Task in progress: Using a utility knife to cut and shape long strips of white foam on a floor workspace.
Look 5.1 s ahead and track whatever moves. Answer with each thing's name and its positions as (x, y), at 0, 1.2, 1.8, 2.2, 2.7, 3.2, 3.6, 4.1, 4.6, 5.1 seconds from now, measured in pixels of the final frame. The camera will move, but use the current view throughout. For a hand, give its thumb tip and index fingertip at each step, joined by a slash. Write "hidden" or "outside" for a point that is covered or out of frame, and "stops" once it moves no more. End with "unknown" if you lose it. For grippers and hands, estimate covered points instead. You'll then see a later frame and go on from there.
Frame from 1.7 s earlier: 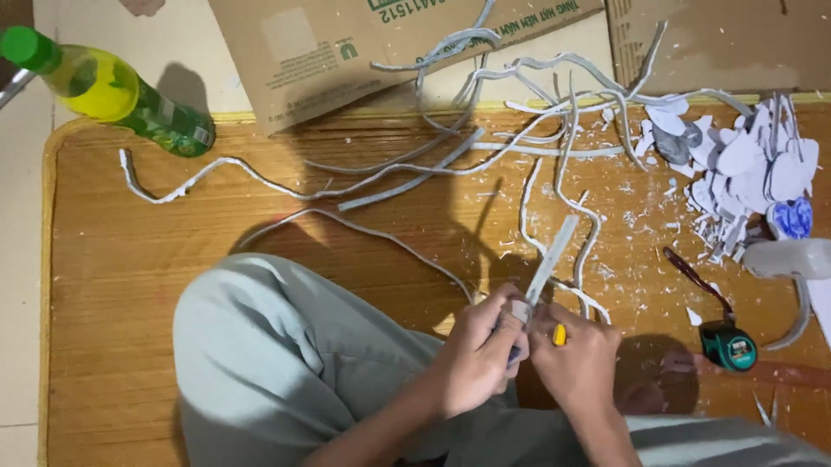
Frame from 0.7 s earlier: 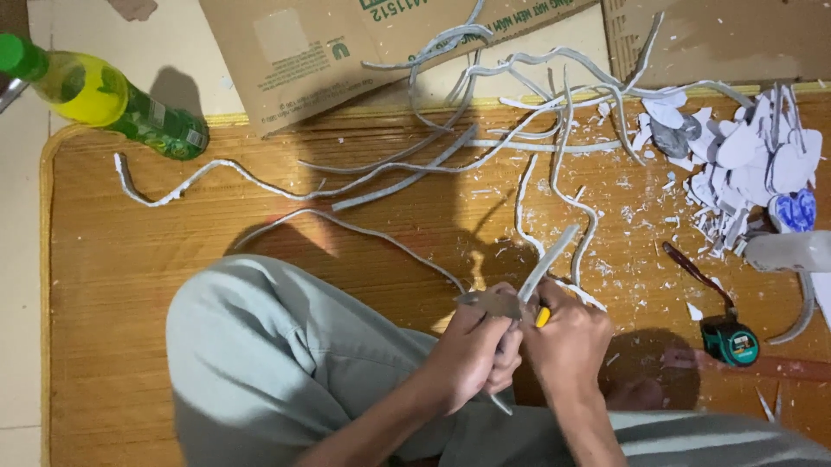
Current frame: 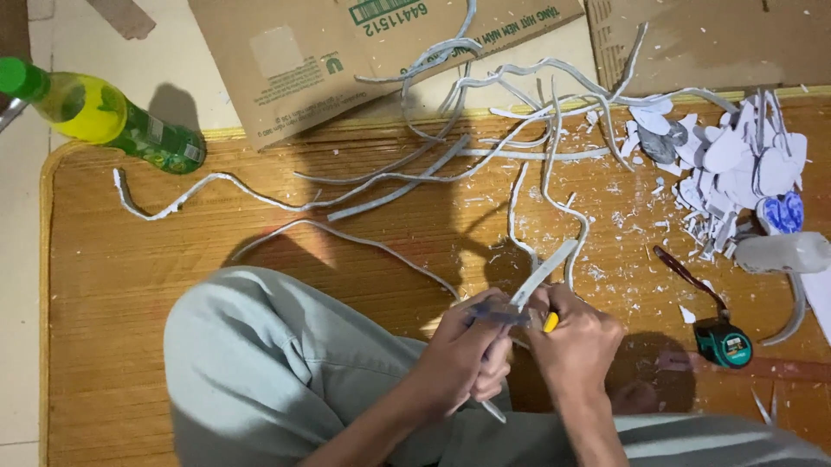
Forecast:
yellow-handled knife: (539, 320) (539, 320) (539, 307) (510, 309) (526, 316) (576, 291) (528, 299) (507, 305) (528, 290) (504, 302)
short white foam strip: (513, 311) (519, 322) (491, 298) (497, 302) (503, 312) (488, 315) (493, 301) (489, 299) (490, 315) (485, 310)
left hand: (508, 306)/(502, 331) (516, 313)/(513, 333) (482, 288)/(493, 310) (495, 315)/(499, 315) (503, 318)/(507, 323) (480, 299)/(495, 323) (488, 289)/(501, 314) (497, 299)/(501, 310) (488, 286)/(500, 308) (491, 301)/(493, 321)
right hand: (543, 302)/(545, 296) (548, 298)/(548, 305) (529, 289)/(523, 288) (503, 294)/(511, 307) (526, 293)/(531, 298) (555, 280)/(547, 293) (516, 290)/(514, 297) (511, 296)/(510, 289) (534, 281)/(535, 277) (513, 293)/(514, 289)

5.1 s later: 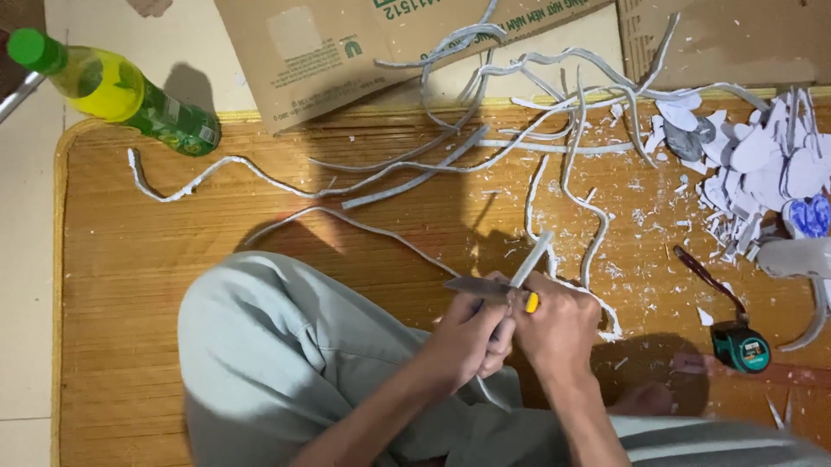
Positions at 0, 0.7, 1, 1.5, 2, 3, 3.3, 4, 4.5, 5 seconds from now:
yellow-handled knife: (519, 298) (520, 297) (526, 303) (543, 303) (675, 284) (537, 301) (547, 300) (543, 305) (527, 302) (560, 294)
short white foam strip: (503, 306) (499, 302) (506, 301) (506, 328) (481, 343) (501, 338) (507, 339) (500, 322) stops
left hand: (509, 298)/(511, 317) (505, 297)/(506, 304) (507, 288)/(519, 313) (517, 296)/(526, 316) (490, 315)/(491, 337) (517, 297)/(524, 321) (519, 297)/(527, 315) (507, 295)/(516, 300) (511, 294)/(518, 305) (504, 288)/(511, 308)
right hand: (529, 289)/(530, 286) (528, 289)/(524, 291) (520, 294)/(526, 283) (535, 296)/(543, 294) (657, 266)/(658, 261) (541, 291)/(539, 278) (548, 282)/(554, 289) (538, 292)/(529, 296) (529, 294)/(524, 293) (544, 281)/(538, 272)

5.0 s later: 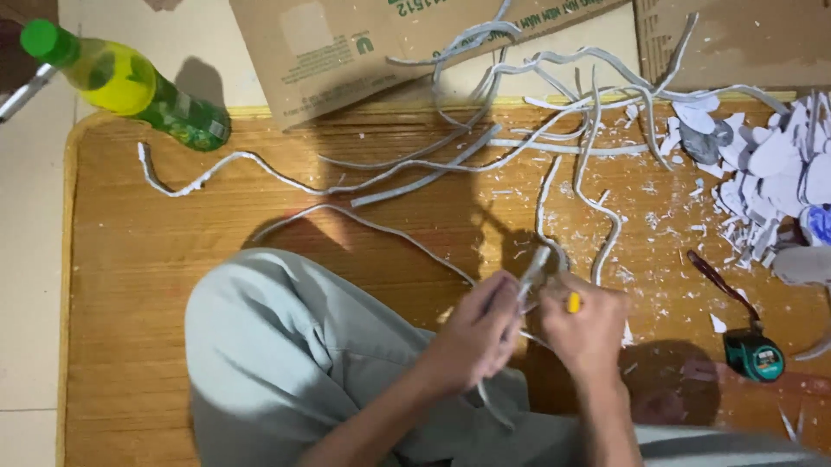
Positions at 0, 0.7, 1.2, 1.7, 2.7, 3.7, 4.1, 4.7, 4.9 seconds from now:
yellow-handled knife: (571, 301) (634, 271) (547, 299) (671, 289) (550, 315) (552, 313) (632, 291) (555, 309) (634, 293)
short white foam strip: (504, 327) (488, 362) (507, 330) (501, 361) (505, 347) (502, 350) (505, 381) (500, 359) (496, 376)
left hand: (515, 293)/(521, 313) (513, 325)/(520, 346) (519, 293)/(522, 316) (522, 316)/(526, 343) (530, 313)/(520, 313) (513, 306)/(518, 305) (529, 332)/(522, 344) (526, 313)/(522, 330) (523, 317)/(517, 349)
right hand: (555, 287)/(549, 278) (606, 272)/(597, 282) (548, 297)/(542, 293) (634, 281)/(627, 284) (553, 303)/(554, 297) (553, 306)/(547, 306) (602, 279)/(597, 290) (557, 299)/(553, 299) (618, 279)/(608, 289)

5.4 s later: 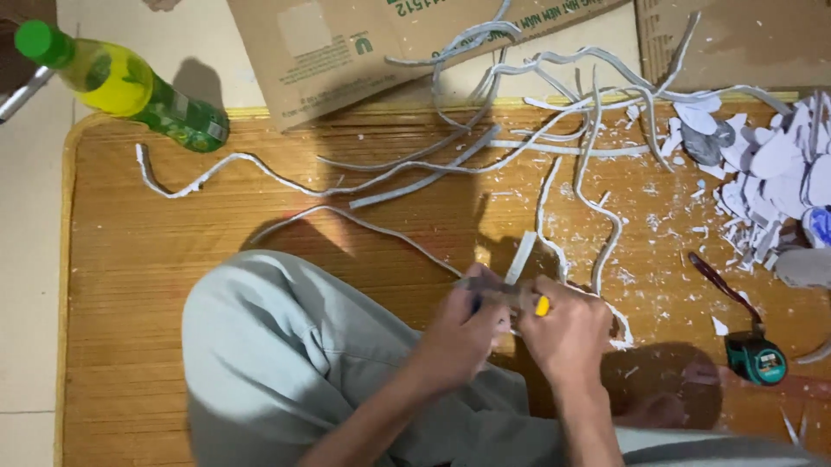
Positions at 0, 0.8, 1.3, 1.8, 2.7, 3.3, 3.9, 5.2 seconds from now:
yellow-handled knife: (530, 302) (532, 306) (544, 305) (563, 307) (541, 312) (561, 310) (716, 306) (671, 295)
short white foam strip: (496, 309) (507, 315) (505, 330) (509, 334) (506, 340) (510, 351) (503, 355) (502, 348)
left hand: (499, 305)/(509, 295) (511, 310)/(526, 315) (517, 301)/(525, 317) (523, 308)/(529, 321) (527, 312)/(529, 322) (525, 305)/(520, 328) (508, 305)/(517, 324) (516, 302)/(525, 332)
right hand: (540, 291)/(535, 286) (530, 299)/(534, 299) (543, 299)/(545, 295) (573, 277)/(570, 291) (548, 305)/(542, 303) (567, 294)/(566, 297) (683, 282)/(686, 282) (619, 282)/(607, 298)

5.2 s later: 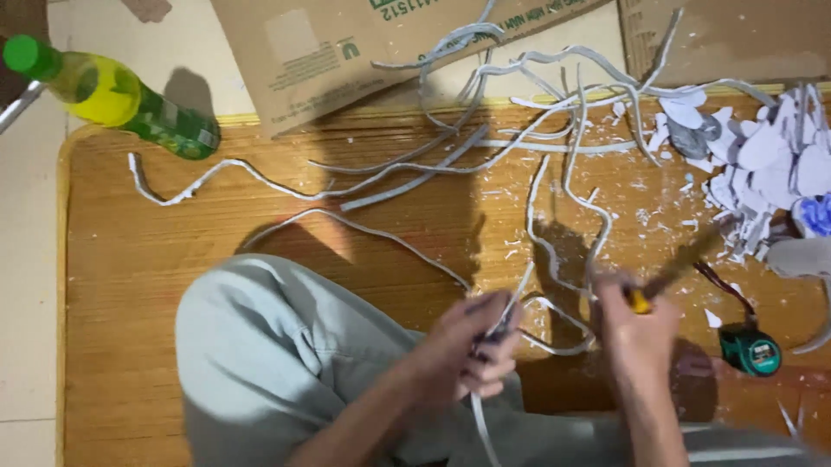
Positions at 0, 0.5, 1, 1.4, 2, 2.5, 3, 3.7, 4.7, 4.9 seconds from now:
yellow-handled knife: (652, 288) (681, 275) (641, 279) (613, 278) (520, 299) (576, 275) (522, 297) (523, 299) (538, 296) (623, 265)
short white foam strip: (487, 344) (526, 309) (538, 300) (539, 305) (516, 278) (524, 298) (522, 279) (519, 279) (527, 276) (533, 306)
left hand: (500, 298)/(510, 327) (530, 322)/(544, 338) (526, 324)/(542, 341) (534, 335)/(545, 345) (499, 308)/(510, 327) (513, 317)/(540, 311) (506, 309)/(512, 335) (511, 318)/(507, 331) (510, 321)/(520, 302) (510, 340)/(520, 308)
right hand: (602, 276)/(591, 293) (631, 257)/(619, 270) (583, 272)/(582, 280) (561, 269)/(563, 295) (524, 311)/(533, 306) (580, 279)/(583, 292) (538, 298)/(543, 296) (538, 297)/(541, 294) (552, 290)/(555, 288) (611, 274)/(602, 294)

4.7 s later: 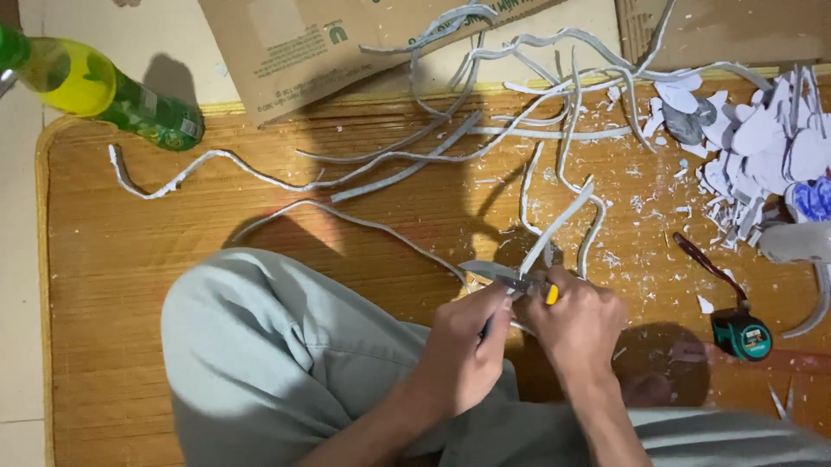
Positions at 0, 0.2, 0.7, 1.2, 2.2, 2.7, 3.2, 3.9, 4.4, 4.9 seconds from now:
yellow-handled knife: (535, 288) (622, 256) (526, 284) (637, 258) (521, 286) (516, 288) (525, 289) (527, 281) (537, 285) (528, 284)
short white foam strip: (523, 269) (530, 299) (520, 267) (508, 287) (508, 265) (516, 270) (520, 271) (506, 261) (517, 265) (516, 267)
left hand: (507, 315)/(516, 295) (506, 333)/(516, 301) (505, 307)/(515, 301) (496, 313)/(509, 288) (496, 297)/(512, 271) (499, 305)/(511, 309) (502, 305)/(522, 284) (487, 295)/(500, 265) (490, 306)/(497, 307) (492, 304)/(507, 279)
right hand: (550, 282)/(552, 279) (609, 265)/(600, 286) (537, 288)/(537, 288) (618, 268)/(606, 279) (537, 282)/(535, 274) (523, 287)/(511, 267) (534, 284)/(533, 279) (538, 284)/(532, 285) (540, 278)/(534, 273) (533, 280)/(531, 271)

